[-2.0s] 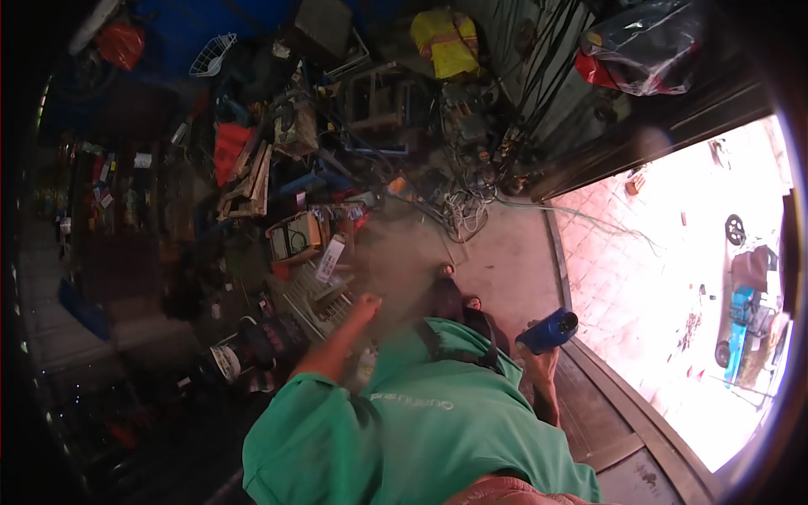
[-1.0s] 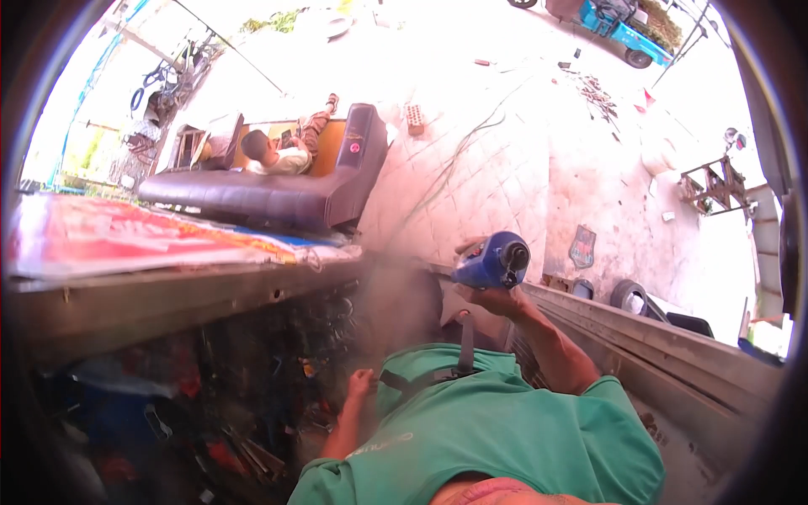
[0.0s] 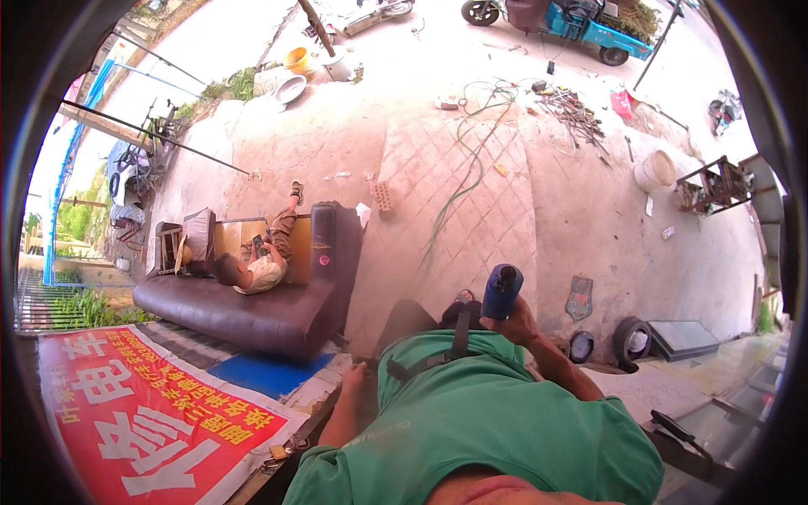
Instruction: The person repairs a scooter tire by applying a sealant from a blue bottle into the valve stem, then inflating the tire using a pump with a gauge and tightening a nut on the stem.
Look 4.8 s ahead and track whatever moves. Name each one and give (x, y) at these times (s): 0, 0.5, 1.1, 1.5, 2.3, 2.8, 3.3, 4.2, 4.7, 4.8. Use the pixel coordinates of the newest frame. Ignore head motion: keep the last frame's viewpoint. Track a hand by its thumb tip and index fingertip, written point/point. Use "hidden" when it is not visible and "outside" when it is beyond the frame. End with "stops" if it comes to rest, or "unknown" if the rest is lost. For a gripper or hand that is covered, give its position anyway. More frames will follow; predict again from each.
blue sealant bottle: (500, 294) (481, 204) (474, 128) (441, 81) (416, 32) (402, 11) outside outside (390, 10) (388, 17)
black nozzle cap: (508, 275) (485, 185) (475, 116) (443, 71) (415, 26) (403, 7) outside outside (389, 9) (388, 16)
left hand: (364, 362)/(365, 365) (371, 329)/(371, 334) (362, 194)/(362, 194) (355, 198)/(354, 204) (365, 98)/(366, 103) (345, 55)/(345, 58) (369, 34)/(370, 37) outside (393, 8)/(390, 8) (391, 15)/(388, 15)
right hand: (485, 325)/(487, 300) (468, 229)/(470, 211) (465, 139)/(468, 124) (432, 87)/(437, 82) (412, 38)/(414, 35) (395, 14)/(400, 15) outside outside (405, 8)/(403, 9) (403, 11)/(402, 12)

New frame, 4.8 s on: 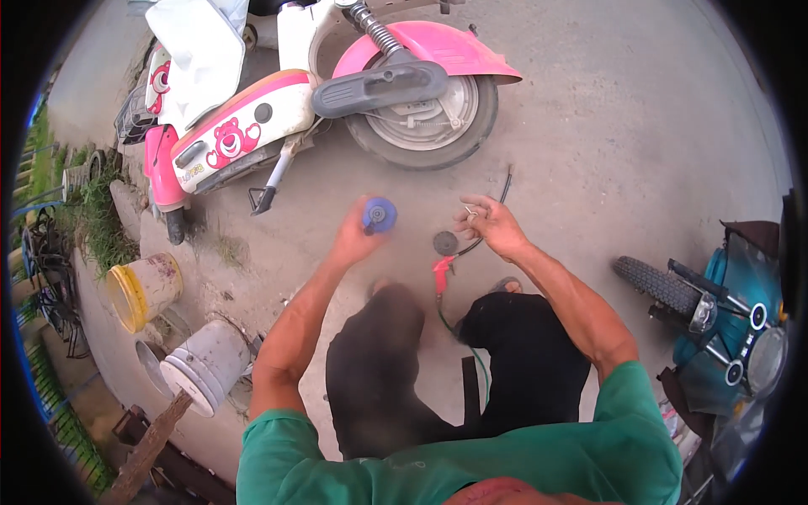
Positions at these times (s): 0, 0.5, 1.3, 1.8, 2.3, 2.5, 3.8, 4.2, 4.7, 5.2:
blue sealant bottle: (380, 215) (380, 192) (370, 196) stops
black nozzle cap: (376, 216) (379, 191) (368, 199) stops
small metal valve core tool: (471, 212) (424, 217) (416, 185) (424, 151) (432, 143) (435, 140) hidden (441, 138) stops
left hand: (393, 232)/(380, 199) (390, 205)/(373, 179) (416, 192)/(416, 179) (424, 156)/(418, 153) (430, 148)/(423, 145) (432, 146)/(426, 142) (434, 141)/(435, 147) (441, 145)/(435, 140) stops
right hand: (471, 218)/(462, 202) (421, 218)/(417, 216) (421, 187)/(420, 186) (450, 145)/(445, 132) (443, 142)/(446, 131) (444, 141)/(445, 131) stops

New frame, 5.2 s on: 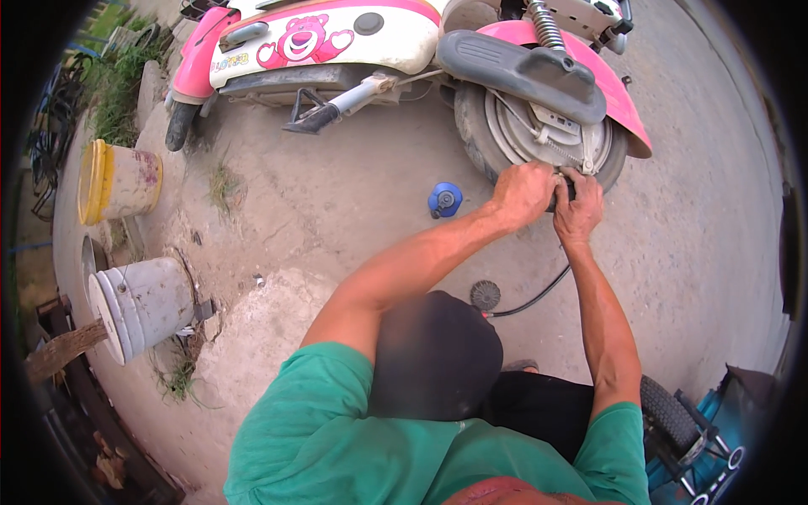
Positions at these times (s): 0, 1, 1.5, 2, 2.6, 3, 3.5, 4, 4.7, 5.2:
small metal valve core tool: (557, 178) (551, 175) (550, 175) (546, 175) (549, 172) (547, 172) (549, 173) (548, 175) (549, 175) (539, 167)
left hand: (554, 180)/(546, 178) (547, 169)/(545, 165) (546, 171)/(541, 175) (546, 174)/(544, 173) (545, 174)/(544, 171) (544, 171)/(542, 175) (544, 172)/(544, 169) (542, 170)/(542, 168) (544, 169)/(543, 167) (536, 155)/(535, 168)

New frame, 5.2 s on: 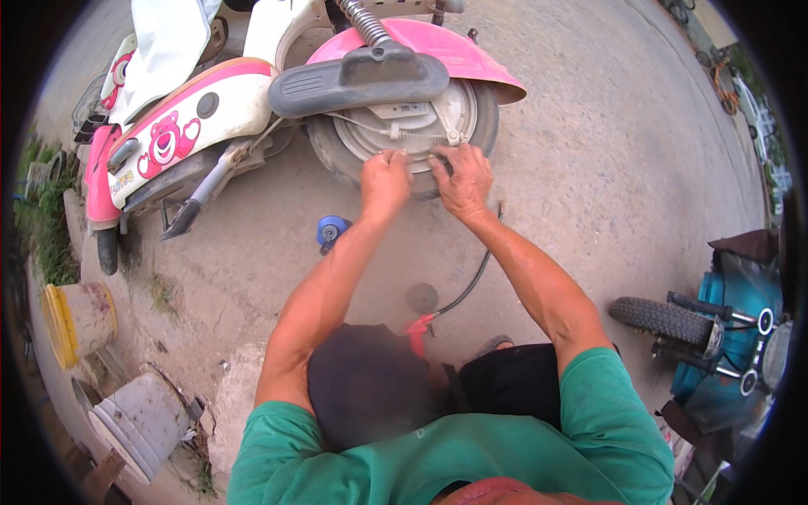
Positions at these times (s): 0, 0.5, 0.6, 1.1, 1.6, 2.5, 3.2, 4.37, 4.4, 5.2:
blue sealant bottle: (333, 231) (333, 231) (333, 231) (333, 231) (333, 231) (333, 231) (333, 231) (333, 231) (333, 231) (343, 245)
black nozzle cap: (330, 234) (330, 234) (330, 234) (330, 234) (330, 234) (330, 234) (330, 234) (330, 234) (330, 234) (348, 240)
small metal valve core tool: (410, 160) (408, 181) (406, 208) (387, 252) (372, 288) stops
left hand: (403, 150)/(410, 162) (404, 178)/(409, 193) (404, 207)/(404, 220) (364, 281)/(355, 270) (296, 194)/(296, 190) (349, 161)/(352, 147) (356, 159)/(358, 143) (330, 186)/(328, 171) (325, 196)/(323, 178) (359, 258)/(346, 232)
right hand: (432, 163)/(439, 151) (432, 162)/(438, 151) (432, 163)/(437, 151) (440, 184)/(448, 169) (409, 178)/(407, 183) (403, 177)/(412, 167) (405, 179)/(414, 163) (415, 175)/(422, 156) (415, 176)/(422, 156) (353, 262)/(368, 231)

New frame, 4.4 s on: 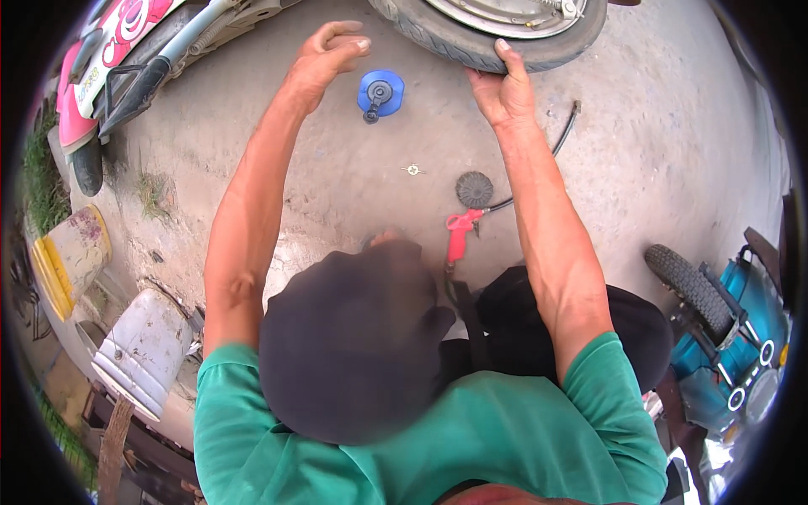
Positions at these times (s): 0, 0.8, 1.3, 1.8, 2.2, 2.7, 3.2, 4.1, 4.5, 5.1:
blue sealant bottle: (380, 92) (392, 114) (401, 132) (407, 138) (404, 141) (405, 138) (394, 132) (365, 110) stops
black nozzle cap: (379, 93) (406, 107) (424, 130) (443, 132) (432, 130) (432, 138) (434, 122) (470, 99) (460, 98) (452, 112)
left hand: (366, 51)/(363, 31) (406, 133)/(391, 98) (418, 147)/(406, 110) (419, 158)/(411, 119) (414, 160)/(408, 125) (414, 153)/(405, 120) (407, 145)/(395, 111) (388, 129)/(360, 86) (389, 133)/(363, 90) (387, 170)/(381, 155)
right hand: (497, 43)/(501, 25) (406, 137)/(427, 99) (426, 143)/(420, 115) (437, 147)/(447, 119) (429, 149)/(431, 118) (445, 150)/(419, 117) (435, 147)/(425, 110) (497, 94)/(451, 93) (484, 97)/(450, 90) (440, 130)/(446, 105)

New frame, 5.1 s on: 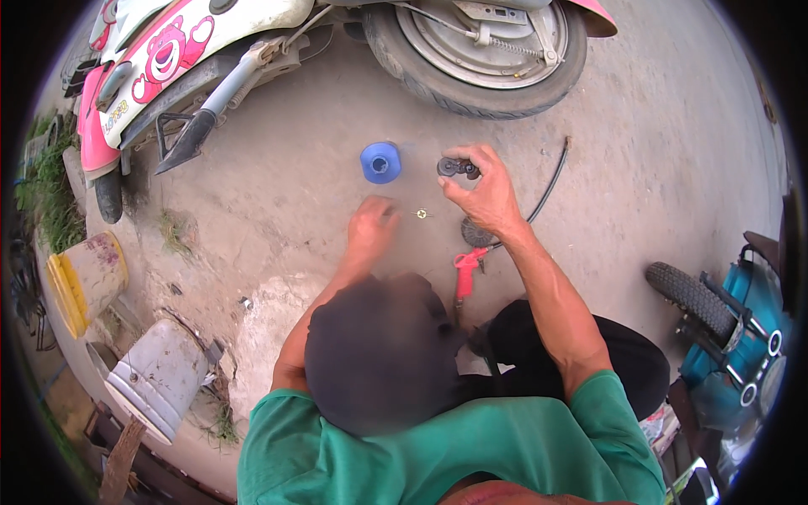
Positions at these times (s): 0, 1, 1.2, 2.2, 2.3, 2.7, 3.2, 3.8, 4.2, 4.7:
black nozzle cap: (454, 167) (454, 181) (453, 184) (458, 176) (461, 177) (458, 181) (484, 171) (461, 199) (454, 196) (448, 197)
small metal valve core tool: (422, 213) (441, 184) (442, 188) (447, 180) (449, 180) (447, 183) (444, 187) (435, 205) (425, 200) (390, 203)
round silver foil seal: hidden (453, 179) (449, 183) (458, 173) (461, 175) (458, 178) (455, 183) (445, 203) (435, 198) (400, 199)
left hand: (399, 215)/(393, 201) (439, 192)/(433, 184) (440, 193)/(436, 187) (442, 185)/(442, 178) (446, 186)/(447, 178) (451, 187)/(452, 182) (444, 188)/(447, 188) (427, 196)/(426, 198) (416, 193)/(416, 196) (391, 210)/(387, 205)
right hand: (445, 180)/(449, 157) (465, 171)/(449, 177) (459, 178)/(447, 182) (469, 170)/(453, 171) (472, 170)/(455, 171) (465, 175)/(445, 173) (498, 164)/(482, 167) (473, 192)/(449, 192) (466, 191)/(445, 191) (434, 205)/(436, 193)

